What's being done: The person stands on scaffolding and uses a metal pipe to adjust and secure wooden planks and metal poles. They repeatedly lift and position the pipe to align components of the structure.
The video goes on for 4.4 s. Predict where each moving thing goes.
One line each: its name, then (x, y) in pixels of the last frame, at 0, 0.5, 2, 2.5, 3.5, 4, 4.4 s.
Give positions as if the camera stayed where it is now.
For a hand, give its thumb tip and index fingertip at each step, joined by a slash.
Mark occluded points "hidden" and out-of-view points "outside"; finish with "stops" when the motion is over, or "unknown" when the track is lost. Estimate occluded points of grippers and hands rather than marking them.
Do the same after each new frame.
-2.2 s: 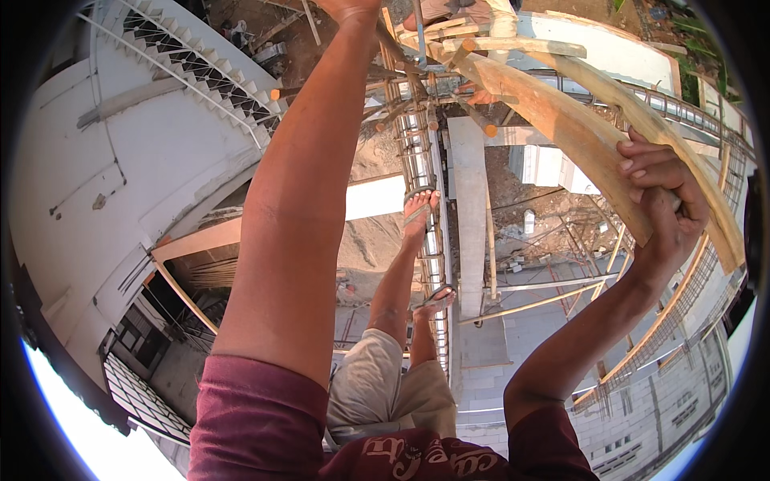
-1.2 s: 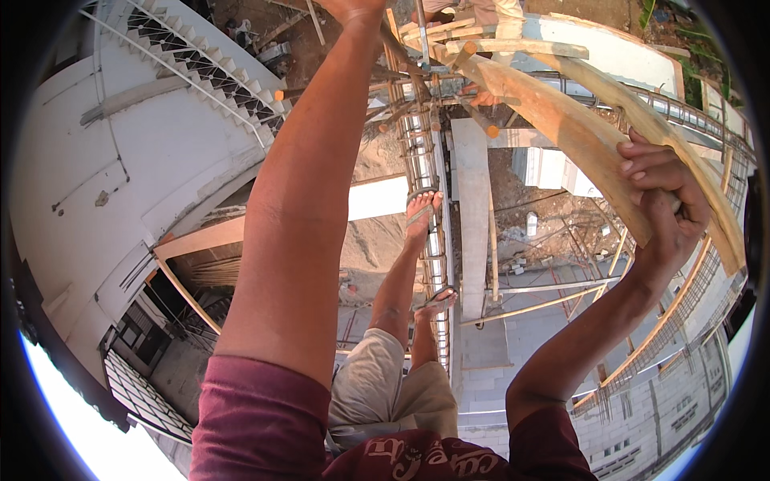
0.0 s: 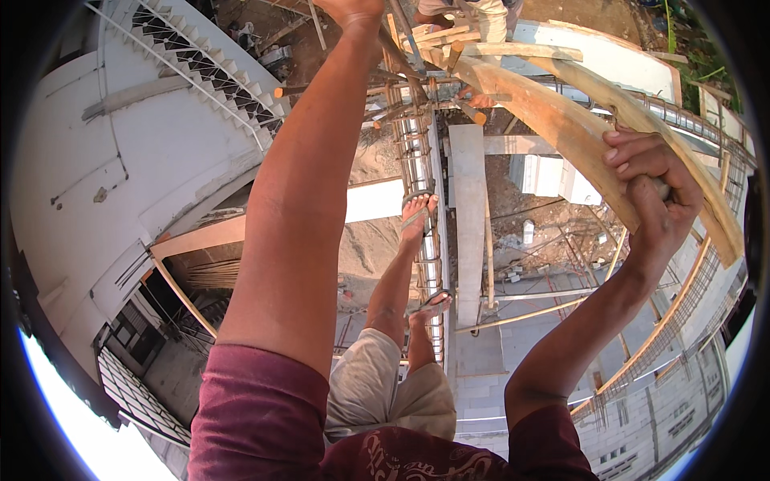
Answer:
rusty metal pipe: (389, 43) (390, 44) (367, 27) (374, 51) (389, 111) (394, 108) (388, 102)
left hand: outside outside outside (393, 17)/(396, 44) (405, 89)/(412, 107) (416, 85)/(419, 102) (410, 87)/(407, 101)
right hand: (634, 186)/(625, 171) (633, 186)/(625, 172) (635, 190)/(629, 176) (630, 183)/(625, 174) (625, 168)/(620, 167) (623, 152)/(617, 157) (625, 169)/(623, 163)

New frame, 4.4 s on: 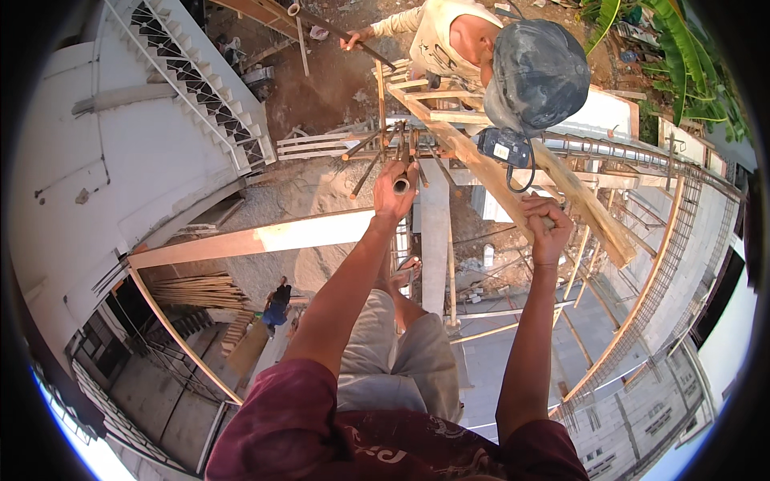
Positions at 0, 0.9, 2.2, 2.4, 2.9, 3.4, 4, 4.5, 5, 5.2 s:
rusty metal pipe: (403, 172) (408, 160) (389, 142) (388, 165) (360, 183) (341, 209) (358, 194) (367, 175) (374, 165) (374, 164)
left hand: (418, 166)/(414, 171) (418, 153)/(412, 162) (396, 115)/(395, 138) (369, 146)/(382, 163) (326, 161)/(342, 182) (292, 200)/(329, 219) (328, 185)/(352, 199) (334, 166)/(358, 176) (337, 149)/(354, 156) (341, 148)/(355, 156)

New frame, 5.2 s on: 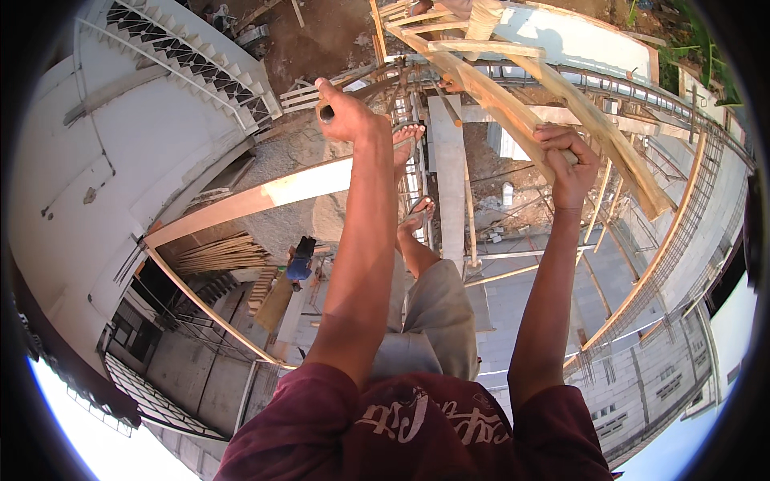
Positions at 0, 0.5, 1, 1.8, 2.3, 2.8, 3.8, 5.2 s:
rusty metal pipe: (359, 96) (371, 106) (372, 106) (369, 101) (370, 79) (361, 63) (350, 55) (358, 63)
left hand: (318, 84)/(336, 91) (340, 95)/(349, 100) (339, 97)/(349, 102) (342, 84)/(344, 90) (331, 45)/(329, 64) (309, 25)/(317, 45) (305, 20)/(312, 35) (306, 10)/(317, 19)

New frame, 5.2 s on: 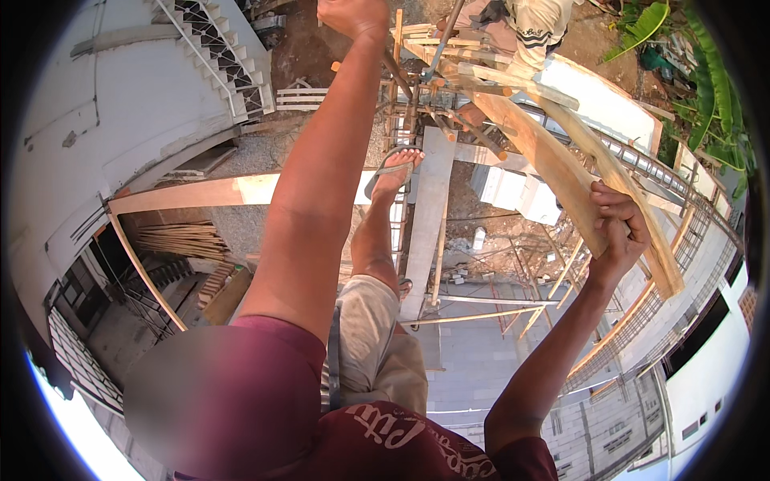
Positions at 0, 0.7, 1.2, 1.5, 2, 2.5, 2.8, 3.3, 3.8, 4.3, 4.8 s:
rusty metal pipe: (385, 55) (367, 35) (369, 32) (369, 31) (368, 30) (370, 31) (370, 33) (366, 30) stops

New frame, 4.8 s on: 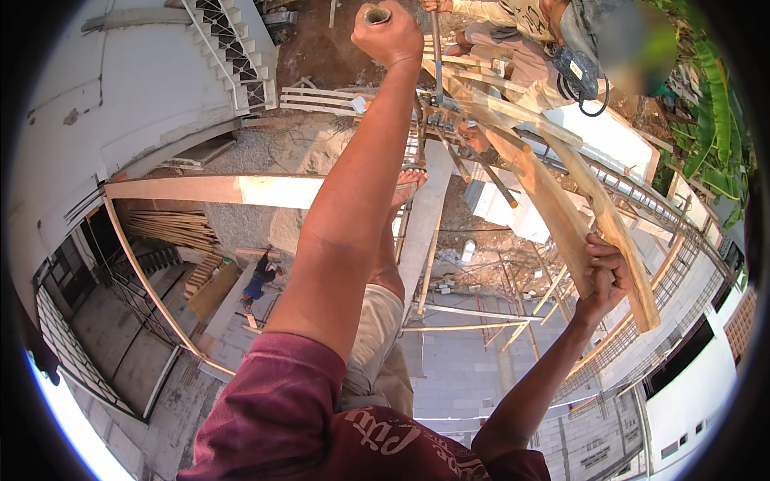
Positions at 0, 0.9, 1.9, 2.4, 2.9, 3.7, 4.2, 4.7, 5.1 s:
rusty metal pipe: (398, 60) (397, 59) (398, 65) (411, 88) (454, 139) (251, 213) (204, 168) (284, 157) (276, 175)
left hand: (384, 3)/(386, 22) (382, 5)/(384, 25) (413, 42)/(405, 69) (424, 58)/(418, 94) (481, 161)/(454, 183) (147, 342)/(219, 369) (126, 158)/(163, 219) (244, 133)/(274, 171) (242, 158)/(272, 197)
right hand: (596, 273)/(595, 266) (595, 270)/(594, 266) (587, 273)/(588, 268) (589, 269)/(589, 266) (588, 269)/(590, 263) (588, 276)/(591, 270) (593, 262)/(591, 261) (595, 263)/(593, 259) (600, 257)/(595, 259)

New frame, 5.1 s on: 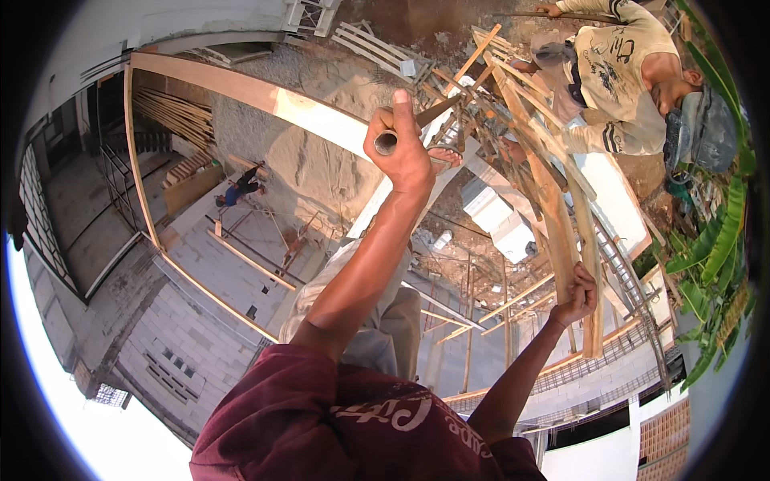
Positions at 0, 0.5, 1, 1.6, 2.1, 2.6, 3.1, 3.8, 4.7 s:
rusty metal pipe: (421, 120) (420, 157) (394, 187) (396, 189) (404, 186) (393, 147) (405, 150) (408, 157) (408, 158)
left hand: (400, 93)/(405, 133) (404, 179)/(394, 202) (368, 249)/(366, 249) (367, 257)/(371, 251) (370, 256)/(374, 229) (345, 186)/(345, 178) (342, 197)/(344, 186) (361, 216)/(347, 218) (364, 218)/(352, 221)
right hand: (579, 283)/(575, 283) (581, 283)/(576, 283) (584, 280)/(578, 280) (584, 279)/(579, 279) (581, 282)/(577, 280) (578, 276)/(574, 277) (573, 277)/(572, 278) (575, 276)/(573, 274) (520, 195)/(518, 200)

